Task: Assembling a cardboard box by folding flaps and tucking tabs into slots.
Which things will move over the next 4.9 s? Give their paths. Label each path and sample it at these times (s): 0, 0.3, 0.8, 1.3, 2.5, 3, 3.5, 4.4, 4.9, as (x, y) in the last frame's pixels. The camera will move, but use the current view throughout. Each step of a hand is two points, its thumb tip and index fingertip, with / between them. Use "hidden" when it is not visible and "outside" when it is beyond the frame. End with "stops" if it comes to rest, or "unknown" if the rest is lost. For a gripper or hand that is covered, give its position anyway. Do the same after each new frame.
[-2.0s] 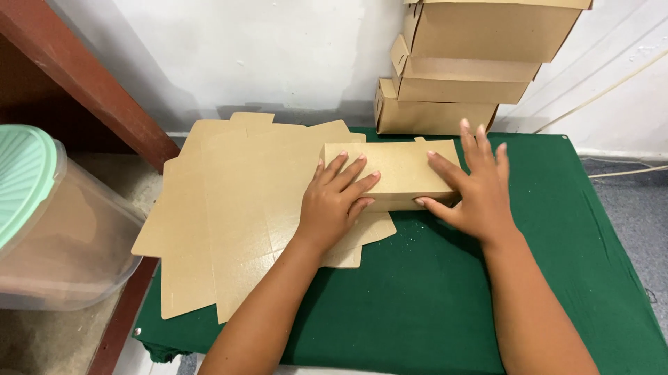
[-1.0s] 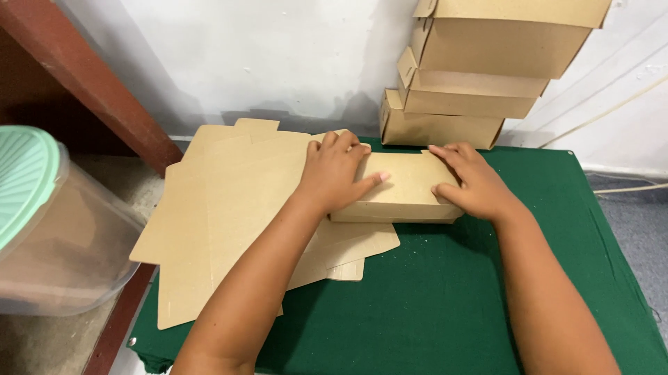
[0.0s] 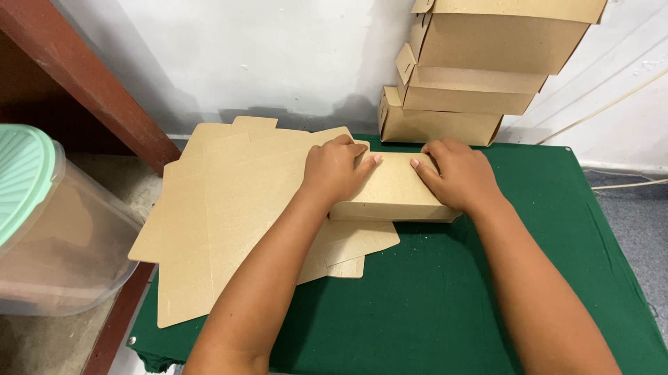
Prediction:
brown cardboard box with tucked tabs: (397, 185) (397, 185) (401, 186) (408, 185) (374, 200) (385, 211) (388, 208) (403, 213) (406, 205)
left hand: (377, 156)/(366, 153) (372, 154)/(366, 148) (352, 167)/(332, 141) (381, 218)/(384, 165) (390, 240)/(331, 188) (375, 258)/(353, 188) (411, 263)/(371, 192) (388, 260)/(383, 185) (349, 197)/(329, 164)
right hand: (417, 164)/(423, 157) (427, 162)/(425, 149) (461, 169)/(453, 142) (419, 212)/(410, 168) (418, 203)/(413, 179) (420, 184)/(408, 160) (401, 194)/(395, 171) (433, 158)/(421, 148) (476, 180)/(463, 158)

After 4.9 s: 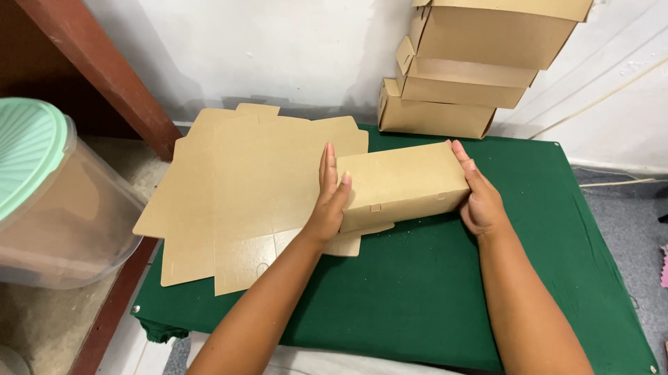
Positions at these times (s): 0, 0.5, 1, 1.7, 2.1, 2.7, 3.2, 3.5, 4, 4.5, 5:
brown cardboard box with tucked tabs: (401, 186) (401, 182) (402, 184) (397, 178) (382, 196) (384, 203) (385, 205) (387, 202) (398, 158) (402, 155) (404, 145)
left hand: (348, 175)/(330, 145) (346, 166)/(325, 144) (347, 166)/(326, 144) (338, 163)/(327, 145) (337, 158)/(320, 141) (371, 184)/(333, 138) (372, 174)/(334, 158) (376, 183)/(335, 157) (410, 171)/(369, 133) (394, 207)/(391, 135) (375, 189)/(393, 134)
right hand: (467, 164)/(457, 145) (473, 168)/(463, 149) (479, 168)/(465, 150) (467, 176)/(463, 153) (438, 245)/(417, 177) (436, 184)/(407, 167) (407, 191)/(407, 155) (407, 189)/(411, 155) (404, 165)/(452, 140) (409, 157)/(422, 149) (405, 158)/(418, 157)

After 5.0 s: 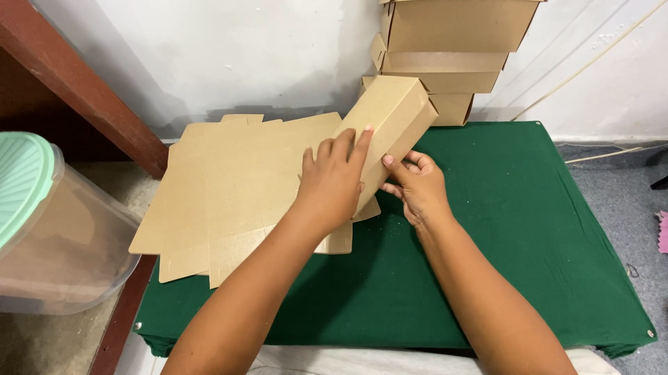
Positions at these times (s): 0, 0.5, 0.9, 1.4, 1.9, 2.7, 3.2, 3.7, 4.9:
brown cardboard box with tucked tabs: (380, 141) (369, 165) (361, 167) (362, 165) (359, 167) (361, 167) (366, 165) (366, 161) (369, 155)
left hand: (356, 186)/(367, 130) (367, 206)/(384, 174) (359, 198)/(382, 173) (354, 191)/(297, 145) (296, 166)/(293, 142) (291, 160)/(293, 149) (332, 199)/(307, 151) (338, 190)/(353, 167) (334, 187)/(324, 148)
right hand: (381, 153)/(397, 151) (408, 200)/(404, 202) (398, 169)/(387, 149) (392, 180)/(386, 154) (394, 181)/(386, 151) (393, 181)/(387, 151) (396, 182)/(390, 154) (397, 181)/(391, 153) (452, 14)/outside

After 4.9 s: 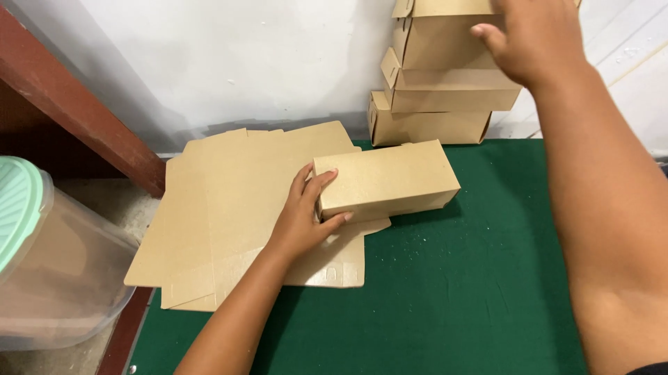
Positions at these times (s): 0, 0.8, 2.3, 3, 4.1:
brown cardboard box with tucked tabs: (385, 182) (386, 181) (389, 208) (394, 211) (485, 86)
brown cardboard box with overhanging lid: (478, 31) (476, 30) (392, 149) (393, 151) (507, 12)
left hand: (347, 217)/(335, 174) (348, 215)/(336, 173) (352, 216)/(328, 154) (321, 157)/(327, 147) outside/(379, 3)
right hand: (476, 31)/(501, 4) (477, 63)/outside (450, 139)/(454, 107) (456, 141)/(455, 106) outside

